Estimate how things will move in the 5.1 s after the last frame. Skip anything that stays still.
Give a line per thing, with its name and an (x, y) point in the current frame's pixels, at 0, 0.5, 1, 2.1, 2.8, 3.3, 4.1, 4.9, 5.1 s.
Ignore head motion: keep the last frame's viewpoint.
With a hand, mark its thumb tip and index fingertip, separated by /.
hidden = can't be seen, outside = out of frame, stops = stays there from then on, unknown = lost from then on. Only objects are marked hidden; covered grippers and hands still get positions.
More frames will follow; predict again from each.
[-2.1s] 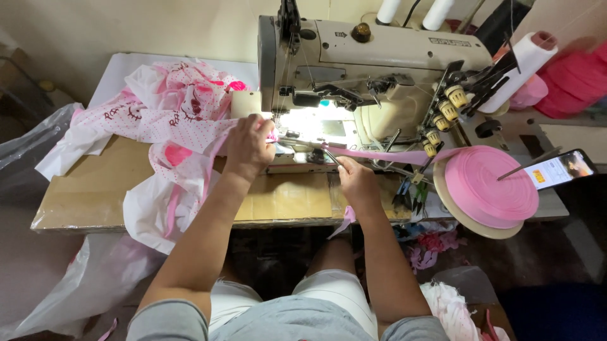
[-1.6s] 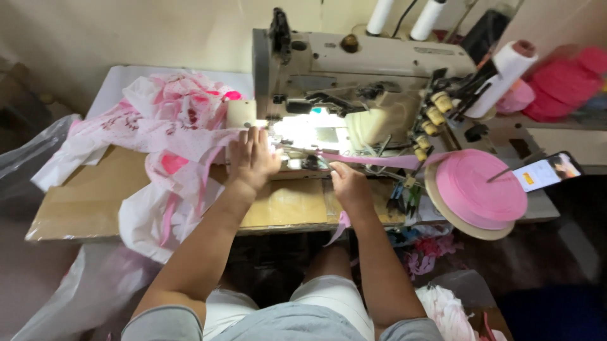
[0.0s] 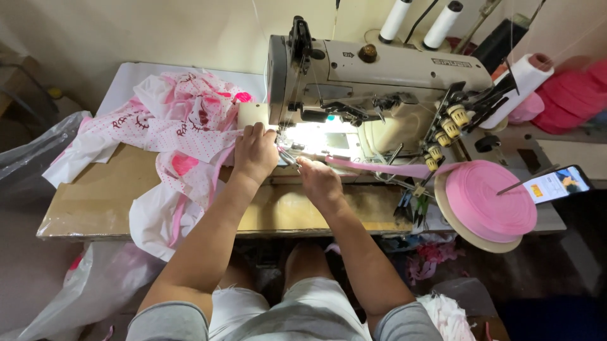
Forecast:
metal thread snips: (288, 158) (298, 184) (304, 200) stops
pink binding tape strip: (384, 169) (384, 169) (384, 169) (382, 158) (379, 161) (378, 160) (370, 162) (389, 164) (388, 163)
left hand: (271, 144)/(269, 141) (268, 132)/(267, 126) (265, 116)/(260, 113) (268, 120)/(262, 115) (268, 121)/(260, 114) (268, 121)/(260, 114) (265, 116)/(259, 110) stops
right hand: (302, 170)/(299, 162) (304, 194)/(304, 190) (321, 197)/(319, 197) (382, 154)/(377, 153) (377, 156)/(370, 158) (379, 152)/(373, 152) (361, 166)/(364, 151) (334, 159)/(338, 153) (333, 155)/(337, 157)

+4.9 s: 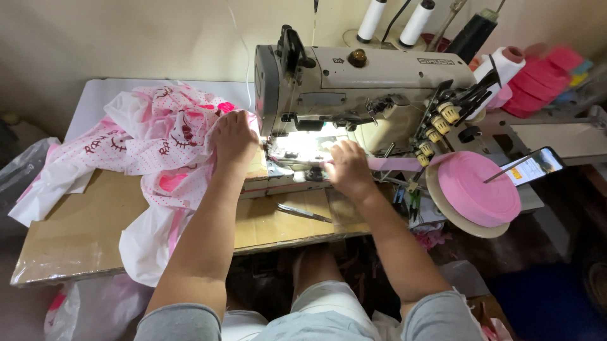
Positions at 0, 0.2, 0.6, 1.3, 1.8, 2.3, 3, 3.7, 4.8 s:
metal thread snips: (303, 213) (303, 213) (290, 203) (280, 169) (276, 164) (278, 165) (312, 190) (317, 201) (384, 199)
white printed garment with pink trim: (166, 201) (166, 199) (169, 197) (166, 202) (167, 200) (165, 201) (170, 182) (165, 207) (166, 192)
left hand: (249, 130)/(244, 121) (249, 129)/(244, 120) (253, 130)/(245, 122) (250, 130)/(242, 125) (249, 129)/(243, 124) (251, 129)/(244, 123) (253, 133)/(242, 113) (232, 165)/(227, 152) (99, 131)/(94, 121)
right hand: (326, 164)/(329, 158) (325, 160)/(329, 162) (297, 211)/(301, 204) (296, 187)/(286, 167) (297, 181)/(287, 165) (295, 183)/(282, 166) (317, 198)/(316, 193) (324, 204)/(323, 200) (343, 220)/(334, 213)

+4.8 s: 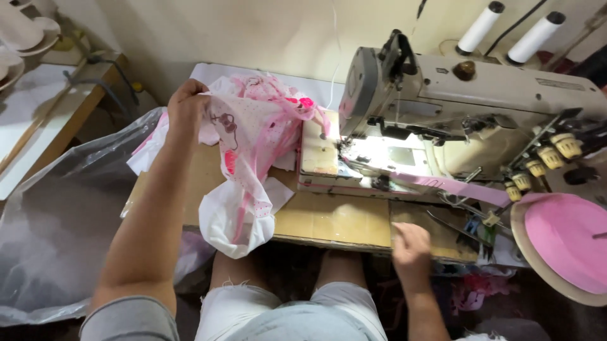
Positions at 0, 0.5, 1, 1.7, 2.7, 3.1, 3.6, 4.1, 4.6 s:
white printed garment with pink trim: (242, 170) (233, 177) (244, 186) (283, 210) (295, 198) (289, 199) (302, 198) (311, 198) (316, 192)
left hand: (205, 108)/(204, 99) (200, 98)/(198, 90) (250, 221)/(249, 217) (305, 177)/(312, 164) (320, 177)/(328, 177) (330, 179)/(339, 164) (345, 180)/(343, 158) (328, 209)/(335, 189) (322, 145)/(322, 130)
right hand: (402, 237)/(394, 227) (261, 216)/(266, 209) (284, 200)/(289, 203) (337, 223)/(341, 226) (323, 198)/(325, 180) (335, 200)/(342, 177) (370, 215)/(367, 212) (367, 218)/(366, 221) (341, 210)/(343, 218)

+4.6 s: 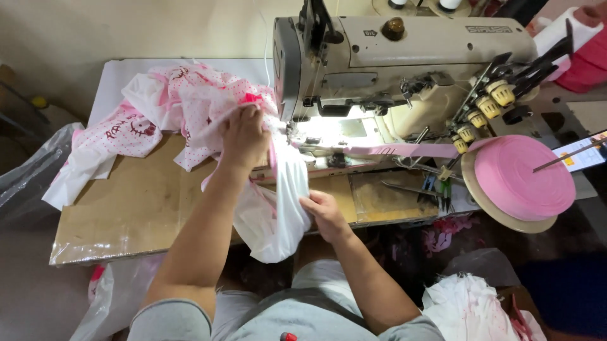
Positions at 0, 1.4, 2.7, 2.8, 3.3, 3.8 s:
white printed garment with pink trim: (270, 185) (261, 197) (238, 160) (238, 160) (238, 160) (231, 151)
chain of pink and white garments: (156, 106) (156, 106) (149, 115) (152, 116) (87, 168) (71, 195)
left hand: (266, 133)/(263, 116) (226, 189)/(242, 188) (190, 115)/(186, 96) (203, 135)/(198, 120) (45, 196)/(48, 201) outside
right hand: (299, 198)/(303, 206) (311, 193)/(308, 179) (317, 201)/(314, 196) (317, 200)/(314, 195) (313, 199)/(308, 195) (194, 194)/(191, 170)

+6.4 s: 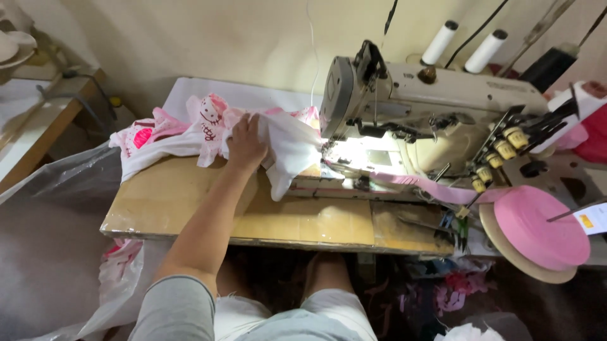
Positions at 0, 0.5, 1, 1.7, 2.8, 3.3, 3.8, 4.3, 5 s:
stack of white printed fabric pieces: hidden hidden (204, 265) (169, 207) (131, 234) (141, 234) (136, 263) (137, 264) (175, 230)
left hand: (262, 145)/(260, 121) (271, 240)/(272, 206) (220, 290)/(209, 246) (176, 194)/(167, 168) (195, 202)/(197, 181) (191, 201)/(189, 185) (185, 213)/(185, 195) (185, 211)/(184, 193) (188, 196)/(182, 186)

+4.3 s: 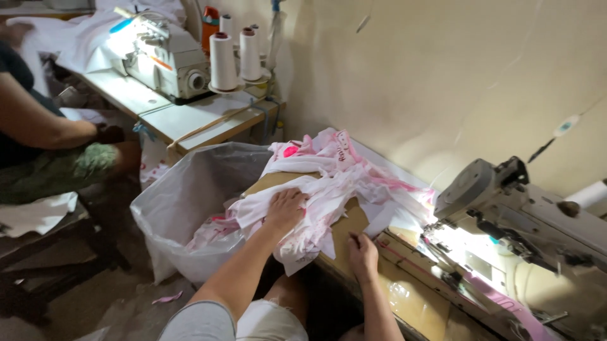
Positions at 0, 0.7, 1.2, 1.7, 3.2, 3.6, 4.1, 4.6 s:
stack of white printed fabric pieces: (294, 210) (325, 204) stops
single white printed fabric piece: hidden hidden hidden (334, 194) (353, 206) (331, 239) (328, 236) (378, 240)
left hand: (303, 210)/(308, 198) (304, 203)/(304, 195) (312, 218)/(314, 210) (326, 191)/(329, 185) (319, 144)/(320, 149) (319, 221)/(331, 212) (303, 215)/(314, 202) (401, 226)/(413, 212)
right hand: (348, 237)/(349, 235) (347, 247)/(346, 243) (349, 246)/(347, 242) (353, 235)/(359, 226) (385, 249)/(381, 251) (346, 296)/(347, 283) (341, 292)/(338, 291) (390, 280)/(386, 275)

